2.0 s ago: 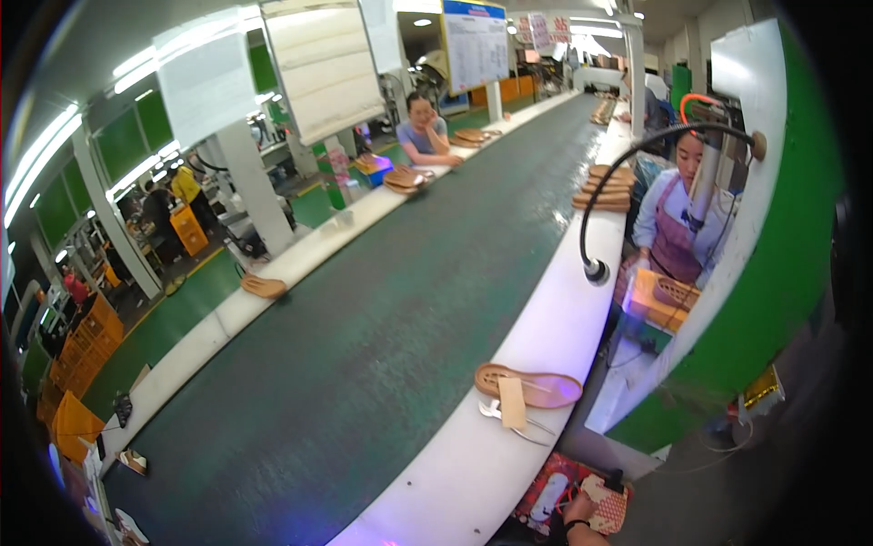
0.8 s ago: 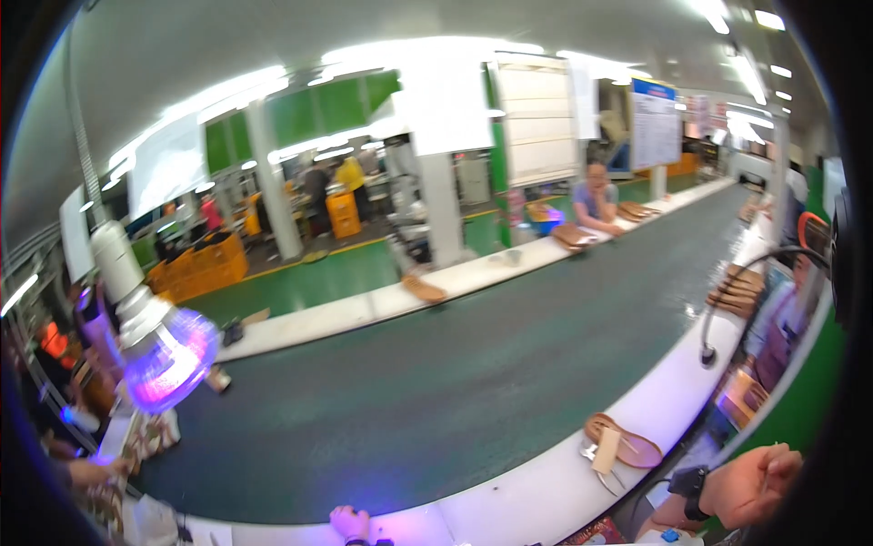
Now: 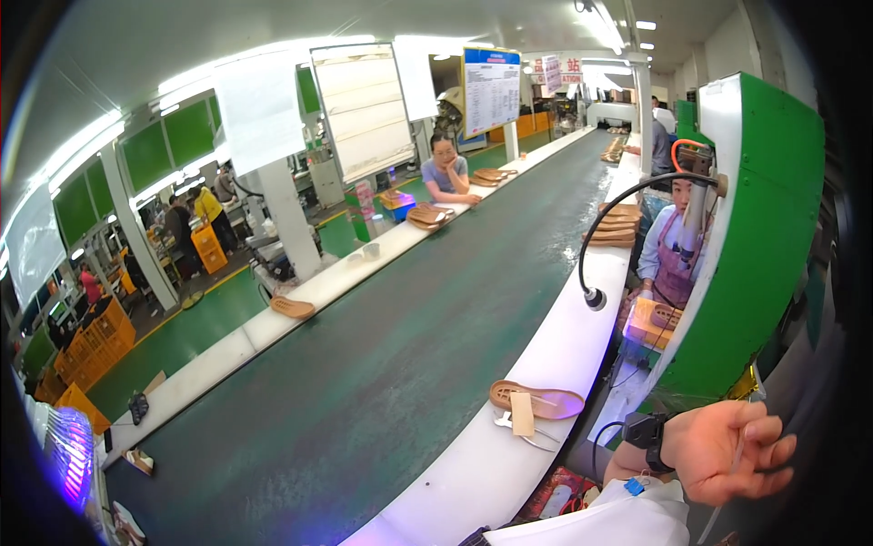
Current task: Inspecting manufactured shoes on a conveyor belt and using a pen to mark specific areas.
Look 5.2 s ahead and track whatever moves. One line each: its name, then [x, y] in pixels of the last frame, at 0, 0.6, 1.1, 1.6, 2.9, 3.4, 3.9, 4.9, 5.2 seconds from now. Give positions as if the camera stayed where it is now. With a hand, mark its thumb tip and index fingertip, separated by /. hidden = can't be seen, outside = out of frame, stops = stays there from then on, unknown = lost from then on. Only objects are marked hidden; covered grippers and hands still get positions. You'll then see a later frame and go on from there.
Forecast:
thin white marking pen: [739, 446] [579, 427] [598, 482] hidden [468, 413] [507, 383] [499, 382] [463, 397] [452, 401]
right hand: [742, 485]/[790, 451] [545, 379]/[563, 323] [572, 419]/[597, 381] [467, 425]/[463, 418] [451, 411]/[452, 399] [485, 366]/[476, 352] [477, 356]/[469, 347] [582, 498]/[532, 512] [419, 408]/[415, 390]

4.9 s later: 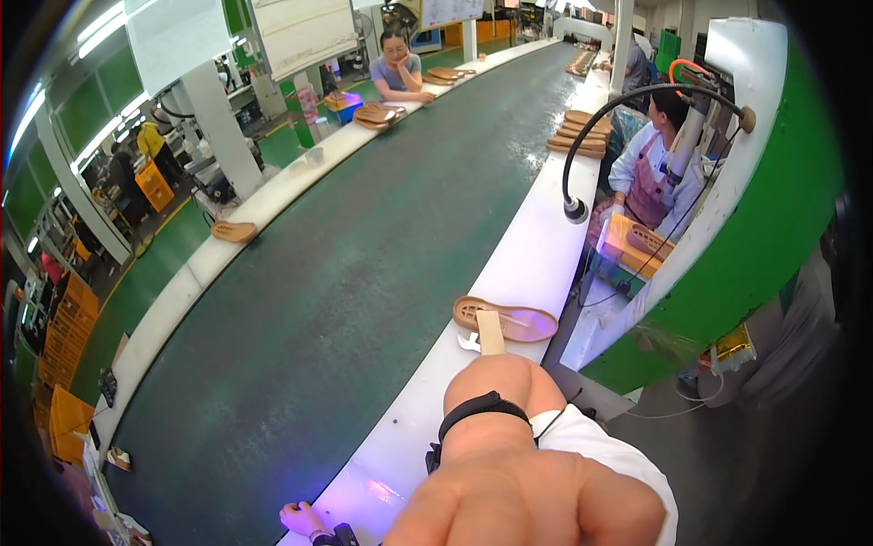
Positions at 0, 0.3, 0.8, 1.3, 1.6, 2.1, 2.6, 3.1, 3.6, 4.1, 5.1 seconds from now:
thin white marking pen: [429, 343] [416, 348] [474, 276] [465, 282] [478, 306] [481, 324] [464, 276] [512, 292] [513, 335] [536, 298] [513, 306]
left hand: [302, 506]/[297, 508] [297, 492]/[291, 493] [371, 395]/[362, 382] [417, 403]/[398, 379] [467, 366]/[444, 308] [477, 375]/[448, 311] [458, 337]/[426, 276] [438, 291]/[392, 251] [415, 363]/[437, 276] [400, 329]/[422, 280] [419, 297]/[424, 246]
right hand: outside [374, 361]/[368, 337] [450, 291]/[454, 260] [447, 312]/[439, 272] [464, 352]/[432, 304] [468, 372]/[430, 316] [445, 337]/[399, 272] [461, 260]/[470, 230] [484, 307]/[477, 270] [475, 295]/[461, 291] [422, 282]/[444, 281]

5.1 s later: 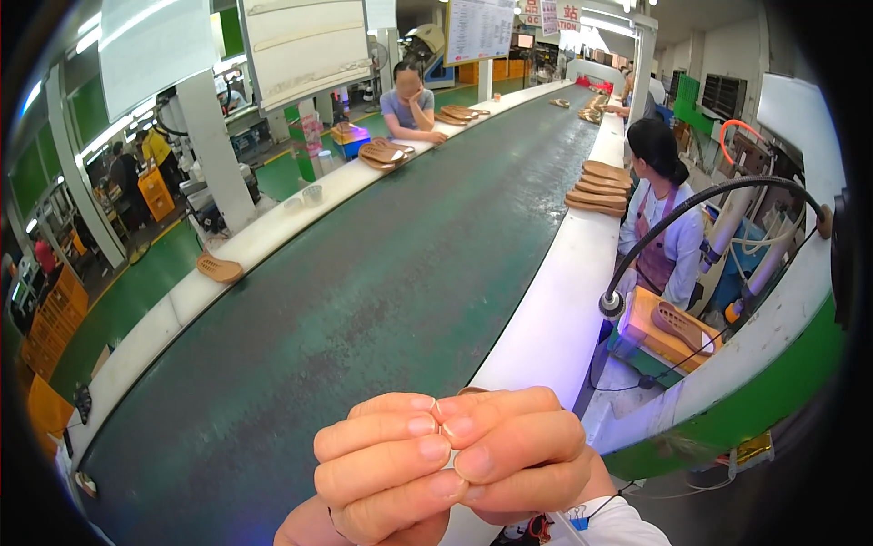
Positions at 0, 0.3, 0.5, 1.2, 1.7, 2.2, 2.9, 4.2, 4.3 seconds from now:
thin white marking pen: [563, 526] [546, 504] [546, 499] [489, 507] [506, 497] [544, 430] hidden outside outside
left hand: outside/[447, 474] outside/[461, 476] outside/[468, 473] [421, 532]/[416, 498] [394, 538]/[375, 518] [394, 531]/[371, 510] [396, 527]/[381, 507] [407, 541]/[256, 544] outside
right hand: [432, 464]/[469, 486] [453, 456]/[499, 485] [436, 450]/[479, 475] [452, 480]/[433, 485] [471, 471]/[454, 466] [477, 411]/[563, 305] [403, 544]/[406, 535] outside outside

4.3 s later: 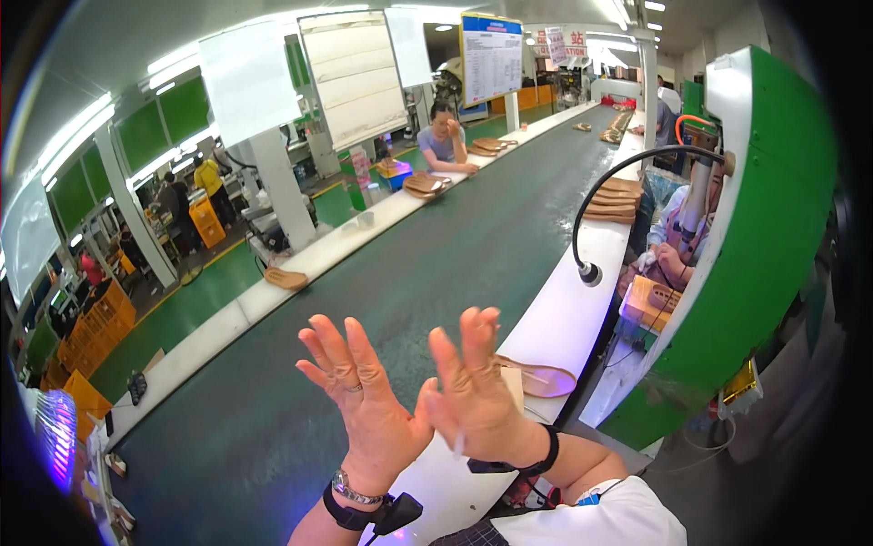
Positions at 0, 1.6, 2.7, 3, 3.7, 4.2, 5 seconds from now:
thin white marking pen: [460, 441] [537, 403] hidden hidden [536, 404] [557, 436] hidden
left hand: [425, 384]/[343, 321] [314, 412]/[225, 370] [458, 356]/[422, 279] [469, 377]/[431, 304] [505, 370]/[405, 258] [456, 485]/[433, 345] [454, 499]/[420, 456]
right hand: [435, 394]/[440, 333] [510, 360]/[572, 307] [479, 353]/[470, 286] [492, 370]/[486, 306] [496, 353]/[499, 279] [505, 388]/[528, 330] [521, 427]/[519, 420]

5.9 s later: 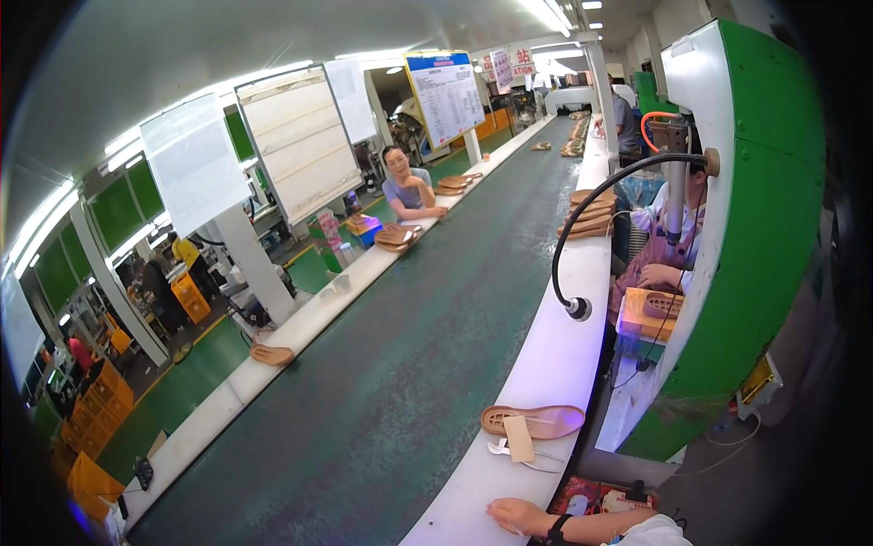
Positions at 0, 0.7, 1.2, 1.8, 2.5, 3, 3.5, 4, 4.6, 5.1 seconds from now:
thin white marking pen: hidden [507, 526] [501, 522] [509, 524] [497, 430] [519, 453] [497, 403] [500, 379] [504, 380] [468, 397]
left hand: outside outside outside outside [374, 523]/[369, 504] outside outside stops
right hand: [494, 519]/[488, 511] [494, 519]/[487, 510] [493, 516]/[487, 506] [494, 517]/[490, 509] [453, 456]/[411, 459] [469, 496]/[413, 505] [456, 454]/[403, 464] [451, 429]/[404, 444] [441, 424]/[387, 436] [431, 447]/[394, 453]

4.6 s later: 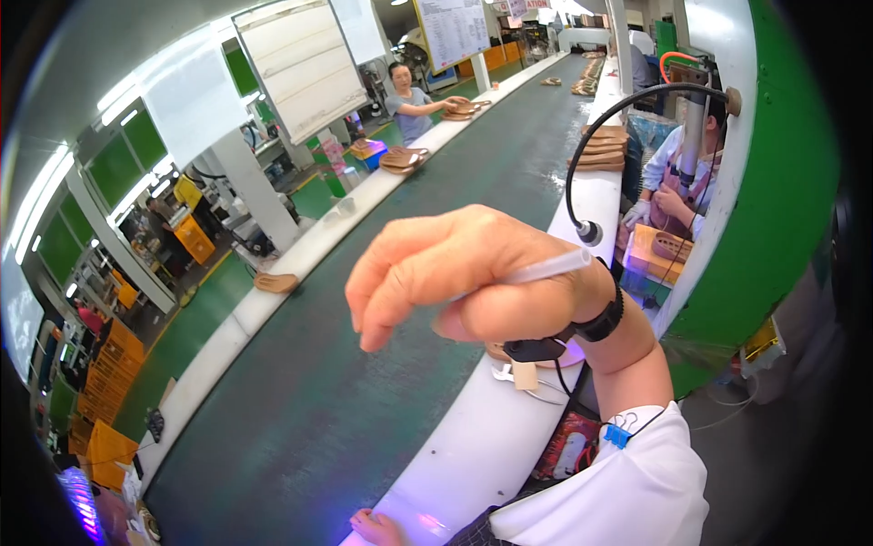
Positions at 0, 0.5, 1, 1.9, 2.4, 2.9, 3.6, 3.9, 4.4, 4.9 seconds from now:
thin white marking pen: [532, 272] [482, 303] hidden hidden hidden hidden hidden hidden hidden hidden
left hand: [371, 516]/[362, 512] [376, 516]/[367, 512] [379, 510]/[370, 507] outside outside outside outside outside outside outside
right hand: [459, 324]/[396, 338] [440, 360]/[399, 368] [409, 441]/[411, 437] [433, 442]/[430, 437] [494, 453]/[482, 441] stops

